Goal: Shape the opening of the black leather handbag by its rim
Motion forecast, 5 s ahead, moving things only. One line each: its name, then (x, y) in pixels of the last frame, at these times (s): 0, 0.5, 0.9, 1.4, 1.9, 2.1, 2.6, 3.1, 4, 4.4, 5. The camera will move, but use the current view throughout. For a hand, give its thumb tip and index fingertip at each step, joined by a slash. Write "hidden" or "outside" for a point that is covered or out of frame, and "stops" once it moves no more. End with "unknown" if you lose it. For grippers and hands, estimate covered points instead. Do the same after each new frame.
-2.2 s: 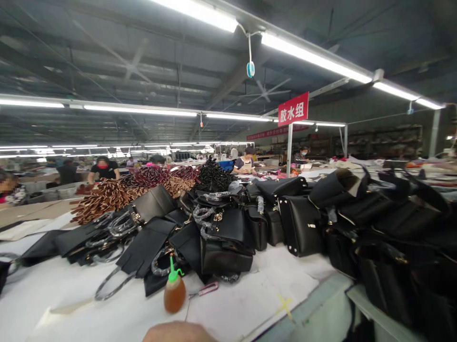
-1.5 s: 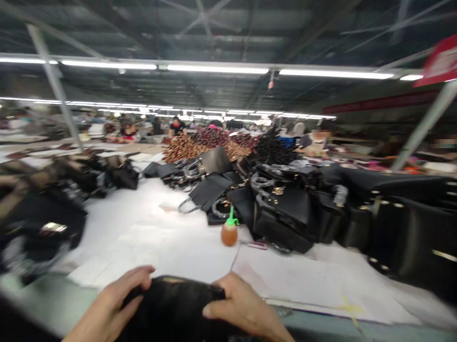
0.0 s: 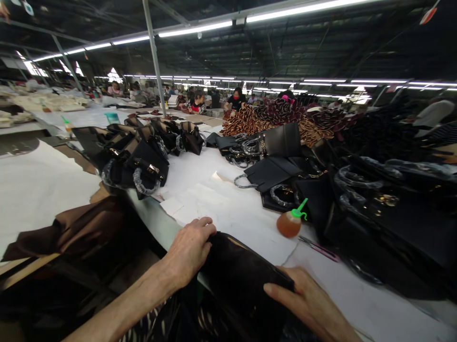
black leather handbag: (243, 285) (241, 284) (244, 288) (245, 286) (240, 291) (242, 287) (241, 285) (235, 290) (240, 284) (242, 276) (240, 267)
left hand: (205, 245)/(216, 240) (206, 245)/(207, 250) (205, 263)/(210, 270) (218, 276)/(230, 258) (223, 276)/(213, 287) (225, 257)/(218, 269) (225, 257)/(240, 257) (231, 255)/(226, 267) (234, 250)/(234, 259) (236, 241)/(236, 250) (235, 234)/(234, 240)
right hand: (267, 286)/(277, 299) (269, 286)/(279, 300) (271, 281)/(280, 295) (273, 288)/(281, 297) (273, 281)/(275, 291) (268, 281)/(269, 280) (271, 274)/(274, 257) (277, 275)/(276, 273) (281, 267)/(273, 261) (276, 267)/(272, 260) (272, 235)/(268, 234)

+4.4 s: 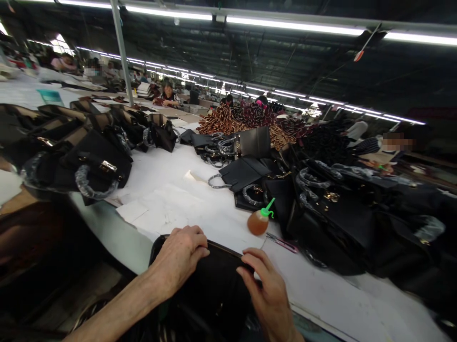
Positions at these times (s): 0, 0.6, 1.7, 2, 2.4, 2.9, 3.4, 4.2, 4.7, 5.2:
black leather handbag: (209, 285) (209, 275) (207, 275) (208, 275) (208, 274) (207, 273) (206, 275) (203, 275) (200, 277) (202, 278)
left hand: (205, 247)/(205, 257) (204, 239)/(203, 247) (203, 239)/(199, 246) (201, 239)/(198, 245) (201, 236)/(199, 243) (200, 236)/(198, 242) (198, 236)/(197, 244) (198, 236)/(197, 243) (186, 243)/(180, 248) (181, 238)/(179, 247)
right hand: (245, 269)/(240, 262) (242, 237)/(239, 236) (239, 239)/(238, 247) (240, 241)/(241, 245) (239, 240)/(241, 241) (238, 239)/(231, 229) (234, 239)/(228, 245) (219, 238)/(221, 240) (221, 238)/(226, 250) (222, 237)/(227, 250)

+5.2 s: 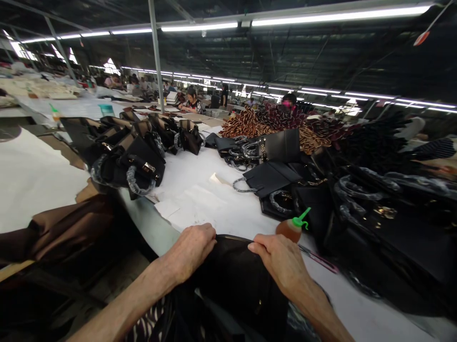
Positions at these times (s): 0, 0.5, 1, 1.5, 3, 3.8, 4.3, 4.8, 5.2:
black leather handbag: (236, 283) (235, 283) (227, 281) (224, 282) (229, 332) (230, 339) (227, 341) (225, 338) (210, 332)
left hand: (215, 239)/(213, 248) (212, 238)/(209, 246) (211, 237)/(210, 244) (209, 241)/(208, 243) (200, 283)/(204, 284) (203, 280)/(209, 283) (205, 282)/(211, 285) (208, 288)/(212, 265) (176, 292)/(200, 267)
right hand: (254, 244)/(260, 259) (254, 243)/(259, 259) (240, 242)/(236, 244) (225, 236)/(227, 242) (237, 267)/(230, 267) (218, 276)/(224, 281) (218, 271)/(226, 286) (214, 273)/(225, 286) (209, 266)/(220, 277)

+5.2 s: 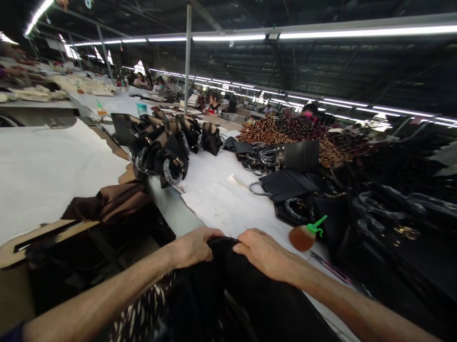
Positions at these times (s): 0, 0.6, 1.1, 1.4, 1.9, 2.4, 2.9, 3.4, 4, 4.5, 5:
black leather handbag: (239, 294) (225, 293) (227, 295) (226, 298) (217, 293) (209, 296) (207, 294) (208, 287) stops
left hand: (214, 260)/(229, 247) (222, 250)/(222, 254) (225, 247)/(217, 253) (228, 248)/(229, 254) (199, 263)/(204, 247) (202, 243)/(197, 255) (200, 242)/(193, 256) (203, 238)/(196, 250) (201, 235)/(193, 251) (198, 242)/(185, 254) (199, 239)/(193, 248)
right hand: (238, 247)/(245, 257) (236, 248)/(244, 257) (236, 247)/(243, 255) (231, 251)/(232, 250) (225, 241)/(232, 249) (223, 241)/(232, 244) (222, 241)/(231, 241) (212, 237)/(221, 240) (206, 242)/(216, 243) stops

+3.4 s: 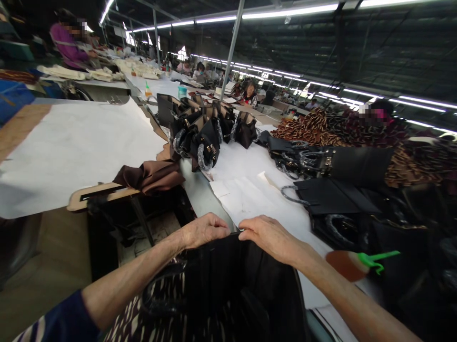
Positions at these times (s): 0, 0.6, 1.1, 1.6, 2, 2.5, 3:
left hand: (233, 234)/(224, 244) (234, 232)/(221, 244) (228, 237)/(213, 245) (228, 234)/(221, 241) (224, 226)/(214, 243) (220, 241)/(212, 250) unknown
right hand: (241, 235)/(252, 242) (234, 238)/(246, 243) (234, 237)/(245, 242) (234, 235)/(242, 240) (231, 232)/(241, 241) (232, 232)/(243, 241) (233, 238)/(247, 244)

